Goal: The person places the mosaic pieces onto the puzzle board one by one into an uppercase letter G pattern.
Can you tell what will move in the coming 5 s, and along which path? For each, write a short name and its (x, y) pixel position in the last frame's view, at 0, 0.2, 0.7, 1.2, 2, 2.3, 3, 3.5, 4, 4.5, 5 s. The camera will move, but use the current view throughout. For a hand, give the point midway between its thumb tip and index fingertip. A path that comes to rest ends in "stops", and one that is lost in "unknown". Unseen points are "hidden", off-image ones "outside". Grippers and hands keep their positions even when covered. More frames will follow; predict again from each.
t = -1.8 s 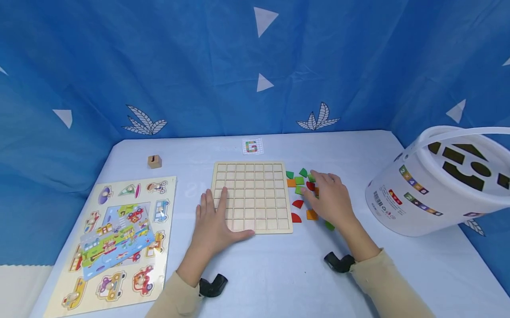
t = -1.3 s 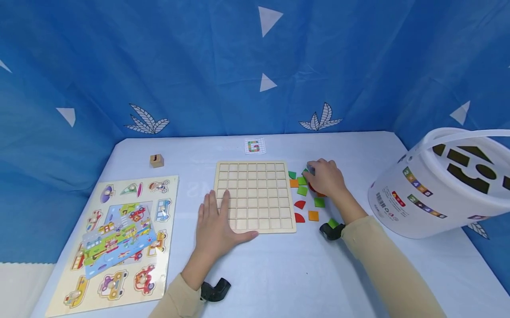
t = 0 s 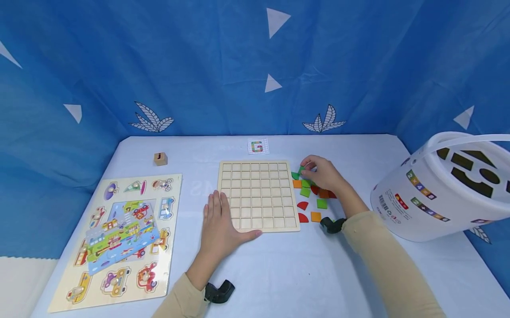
dark green quarter-circle tile: (301, 170) (288, 169) (265, 172) stops
orange square tile: (324, 193) (324, 193) (324, 193) (324, 193) (324, 193) (322, 194) (325, 192) (307, 179) (262, 174) (254, 174) (255, 175)
right hand: (301, 170) (288, 168) (264, 173) (262, 176) (310, 178) (322, 188) (327, 195) (306, 180) (262, 174) (254, 174) (257, 174)

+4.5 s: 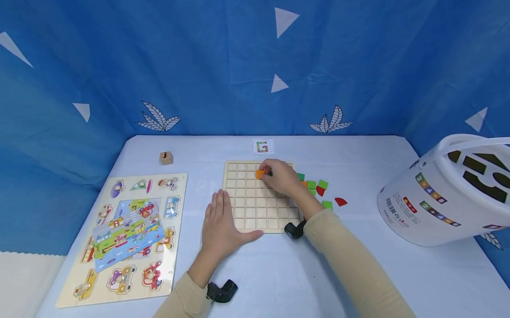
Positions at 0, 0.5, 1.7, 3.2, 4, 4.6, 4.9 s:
light green square tile: (323, 184) (323, 184) (323, 184) (252, 174) stops
right hand: (259, 175) (262, 175) (325, 186) (250, 175) (268, 170) (300, 175) (301, 177)

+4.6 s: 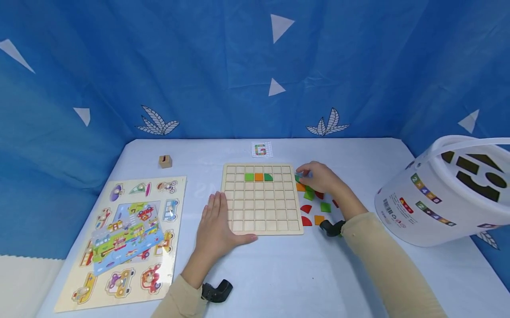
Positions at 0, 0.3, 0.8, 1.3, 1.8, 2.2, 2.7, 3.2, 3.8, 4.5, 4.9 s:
dark green quarter-circle tile: (298, 178) (298, 178) (302, 173) (290, 169) (267, 170) (249, 173) (241, 176) stops
right hand: (298, 177) (299, 179) (298, 175) (290, 170) (266, 171) (248, 174) (239, 178) (240, 178) (280, 173) (310, 187) (310, 187)

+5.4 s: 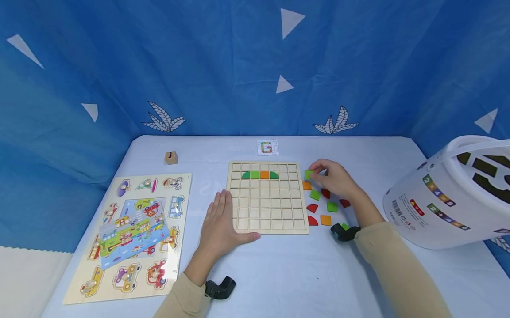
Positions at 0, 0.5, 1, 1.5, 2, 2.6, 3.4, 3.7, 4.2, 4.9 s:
light green square tile: (308, 175) (270, 175) (249, 179) (244, 181) stops
orange square tile: (307, 185) (307, 185) (307, 185) (307, 185) (307, 185) (307, 185) (307, 185) (308, 181) (276, 183) (245, 190)
right hand: (309, 174) (271, 173) (250, 178) (244, 182) (245, 186) (276, 180) (307, 188) (307, 183) (275, 184) (243, 192)

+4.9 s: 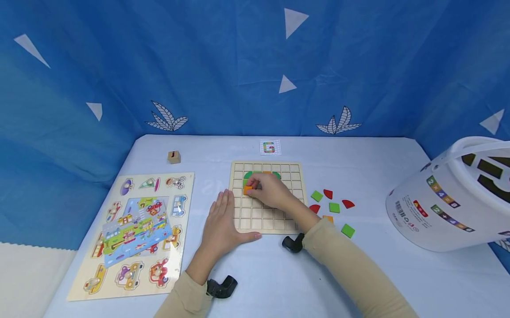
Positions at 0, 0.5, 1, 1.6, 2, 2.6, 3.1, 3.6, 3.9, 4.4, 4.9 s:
light green square tile: (317, 196) (317, 196) (317, 195) (316, 194) (300, 189) (256, 197) (245, 202) stops
right hand: (245, 192) (248, 195) (293, 189) (315, 197) (297, 191) (253, 199) (243, 203) (253, 204) (285, 196) (330, 193) (321, 192)

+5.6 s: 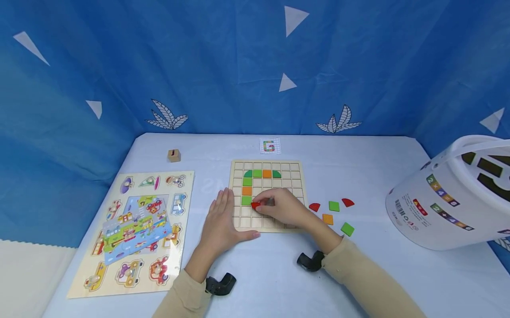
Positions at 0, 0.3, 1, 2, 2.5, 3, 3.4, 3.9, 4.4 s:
red quarter-circle tile: (256, 205) (247, 208) stops
light green square tile: (334, 206) (334, 206) (334, 206) (333, 204) (334, 204) (296, 203) (265, 209) (257, 211) (255, 212)
right hand: (253, 208) (244, 212) (246, 214) (330, 207) (331, 208) (292, 206) (261, 212) (254, 213) (254, 216)

